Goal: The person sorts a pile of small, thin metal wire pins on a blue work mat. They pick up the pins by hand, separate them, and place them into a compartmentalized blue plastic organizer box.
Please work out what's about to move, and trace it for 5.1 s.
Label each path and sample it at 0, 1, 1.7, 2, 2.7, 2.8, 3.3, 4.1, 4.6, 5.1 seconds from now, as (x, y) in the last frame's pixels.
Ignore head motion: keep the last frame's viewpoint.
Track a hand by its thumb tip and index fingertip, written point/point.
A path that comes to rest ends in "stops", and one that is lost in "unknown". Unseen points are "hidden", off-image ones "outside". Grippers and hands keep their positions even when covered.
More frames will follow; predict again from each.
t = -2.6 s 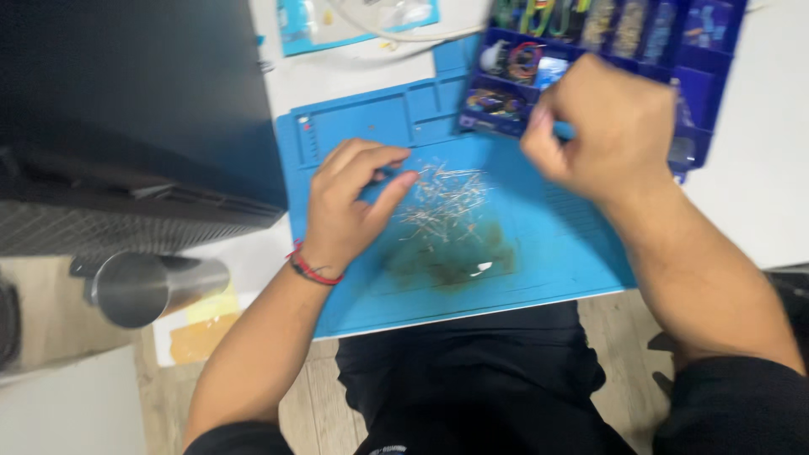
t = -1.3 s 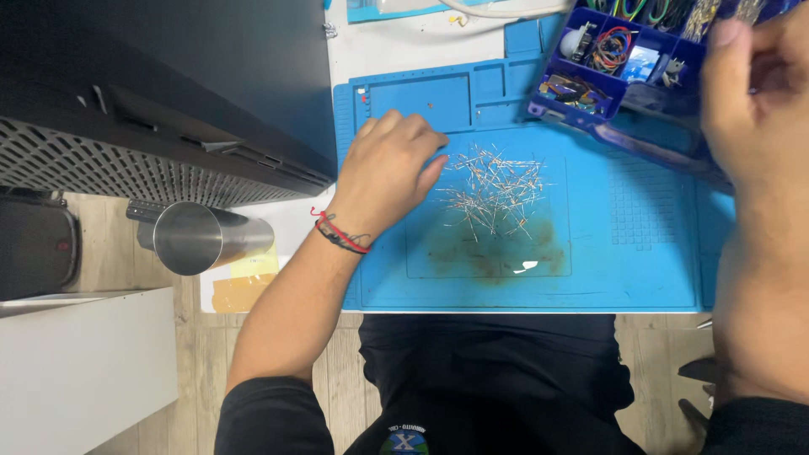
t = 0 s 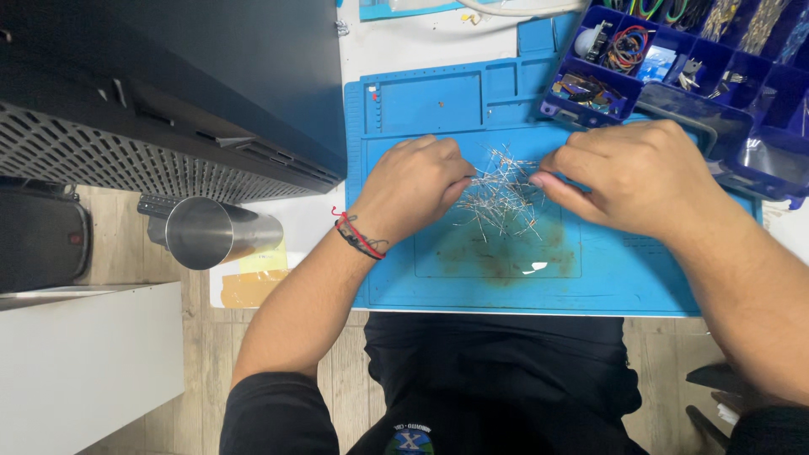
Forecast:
thin metal wire pin: (479, 176) (502, 170) (514, 177) stops
left hand: (470, 183)/(464, 180) (494, 173)/(493, 177) (507, 180)/(511, 176) (511, 183)/(514, 179) (512, 190)/(514, 186) (512, 189)/(514, 186) (509, 183)/(512, 181) (510, 180)/(510, 175) stops
right hand: (537, 171)/(559, 170) (523, 182)/(523, 142) (521, 172)/(517, 164) (520, 177)/(520, 171) (521, 177)/(516, 176) (522, 175)/(519, 176) (531, 171)/(529, 151) (521, 172)/(520, 171) (524, 171)/(525, 176) (524, 172)/(524, 180)

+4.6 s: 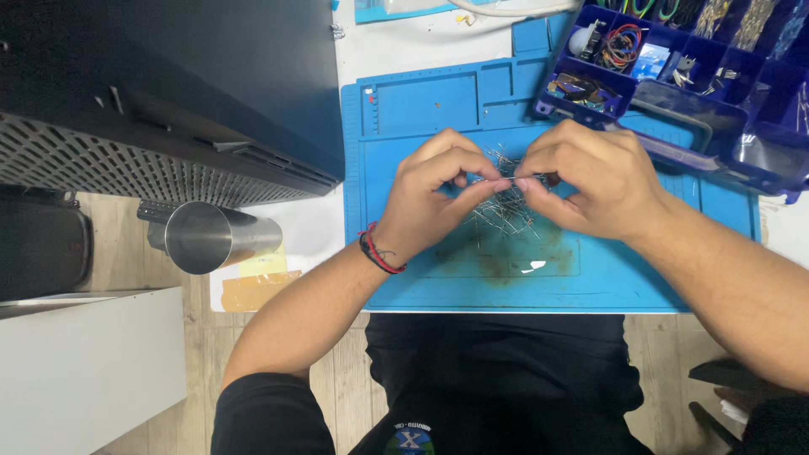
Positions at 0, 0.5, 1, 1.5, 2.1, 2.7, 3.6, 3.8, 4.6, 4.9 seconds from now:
left hand: (505, 182)/(500, 177) (504, 183)/(500, 178) (505, 183)/(514, 181) (505, 181)/(508, 170) (507, 184)/(517, 176) (505, 182)/(510, 173) (493, 164)/(493, 134) (483, 154)/(485, 119) (424, 165)/(420, 176) (413, 161)/(418, 172)

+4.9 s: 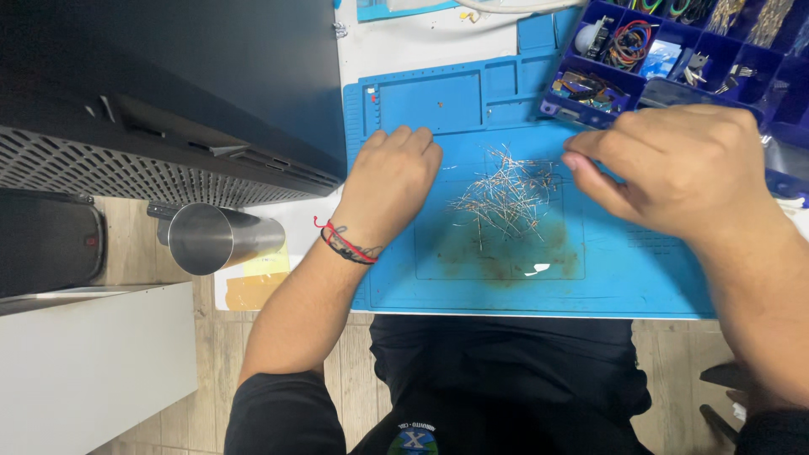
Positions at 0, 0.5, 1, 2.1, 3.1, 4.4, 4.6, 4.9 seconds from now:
thin metal wire pin: (449, 168) (504, 165) (512, 175) (513, 178) (517, 184) (503, 171) (506, 176) (513, 180)
left hand: (416, 161)/(420, 172) (494, 173)/(494, 178) (506, 178)/(506, 180) (508, 180)/(508, 182) (513, 190)/(515, 190) (501, 175)/(509, 136) (503, 178)/(510, 160) (511, 187)/(510, 174)
right hand: (571, 142)/(589, 154) (520, 179)/(521, 163) (517, 174)/(517, 169) (516, 178)/(520, 175) (515, 178)/(521, 177) (497, 199)/(509, 171) (497, 193)/(511, 175) (511, 177)/(519, 177)

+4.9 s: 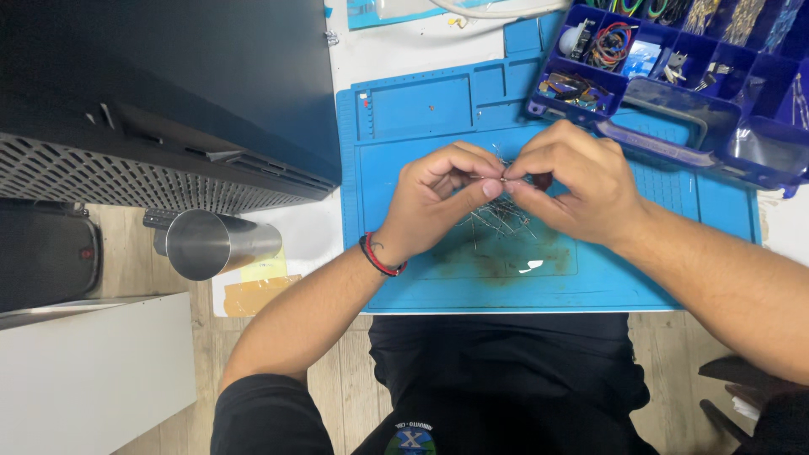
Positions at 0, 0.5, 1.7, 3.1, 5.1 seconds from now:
left hand: (502, 186)/(500, 173) (502, 183)/(505, 171) (492, 182)/(492, 181) (497, 190)/(502, 192) (470, 181)/(493, 162)
right hand: (502, 177)/(509, 176) (508, 169)/(512, 175) (505, 176)/(508, 175) (504, 184)/(514, 188) (722, 31)/(760, 37)

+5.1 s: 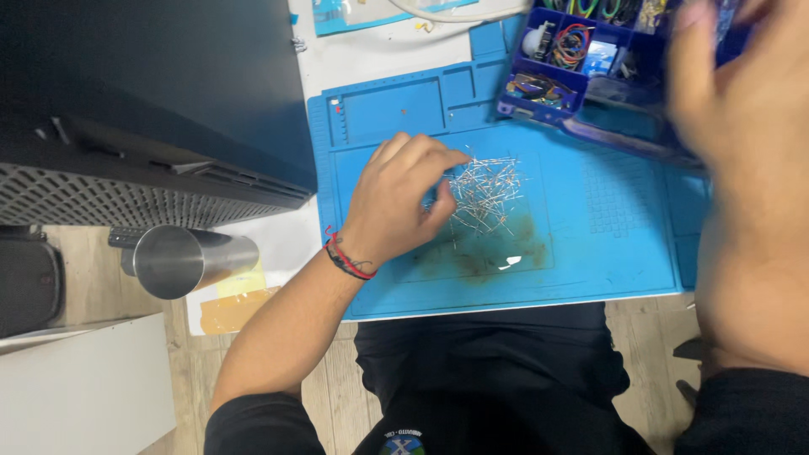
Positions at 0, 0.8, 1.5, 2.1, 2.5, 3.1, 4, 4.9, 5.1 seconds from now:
left hand: (444, 182)/(465, 163) (448, 183)/(445, 183) (470, 186)/(475, 180) (469, 185)/(480, 182) (473, 187)/(480, 180) (474, 187)/(482, 178) (462, 170)/(464, 175) (375, 193)/(360, 199) (353, 197)/(360, 202)
right hand: (668, 33)/(701, 38) (492, 182)/(485, 160) (483, 182)/(486, 164) (483, 177)/(483, 176) (483, 177)/(480, 171) (486, 165)/(485, 168) (748, 2)/outside (501, 170)/(501, 164) (498, 173)/(497, 164)

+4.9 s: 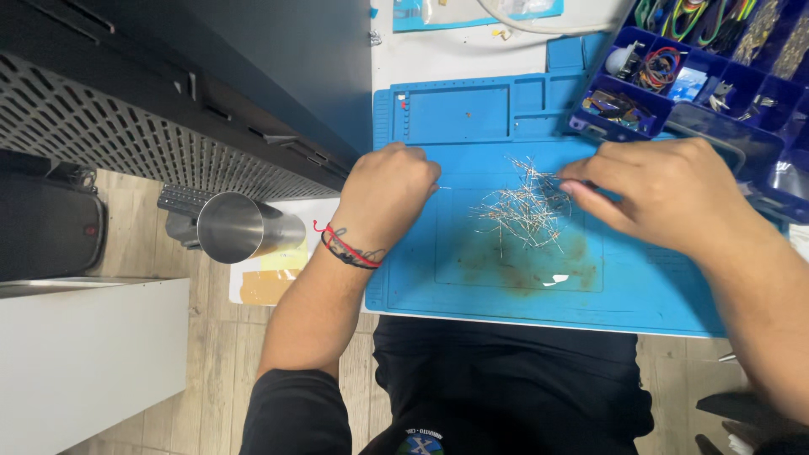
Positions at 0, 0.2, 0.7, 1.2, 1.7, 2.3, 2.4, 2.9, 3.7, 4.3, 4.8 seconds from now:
thin metal wire pin: (442, 188) (456, 188) (490, 188) (537, 187) (545, 196) (547, 211) (547, 211) (550, 200) hidden hidden hidden
left hand: (430, 188)/(415, 192) (408, 189)/(415, 195) (464, 175)/(463, 180) (530, 182)/(535, 192) (536, 200)/(544, 203) (544, 214)/(547, 224) (545, 215)/(546, 224) (549, 209)/(550, 204) (538, 188)/(545, 181) (532, 177)/(540, 173) (531, 178)/(544, 169)
right hand: (571, 181)/(570, 175) (567, 183)/(565, 175) (562, 188)/(556, 167) (556, 189)/(549, 154) (551, 194)/(549, 191) (551, 208)/(550, 204) (551, 208)/(551, 203) (554, 193)/(555, 191) (535, 202)/(542, 143) unknown

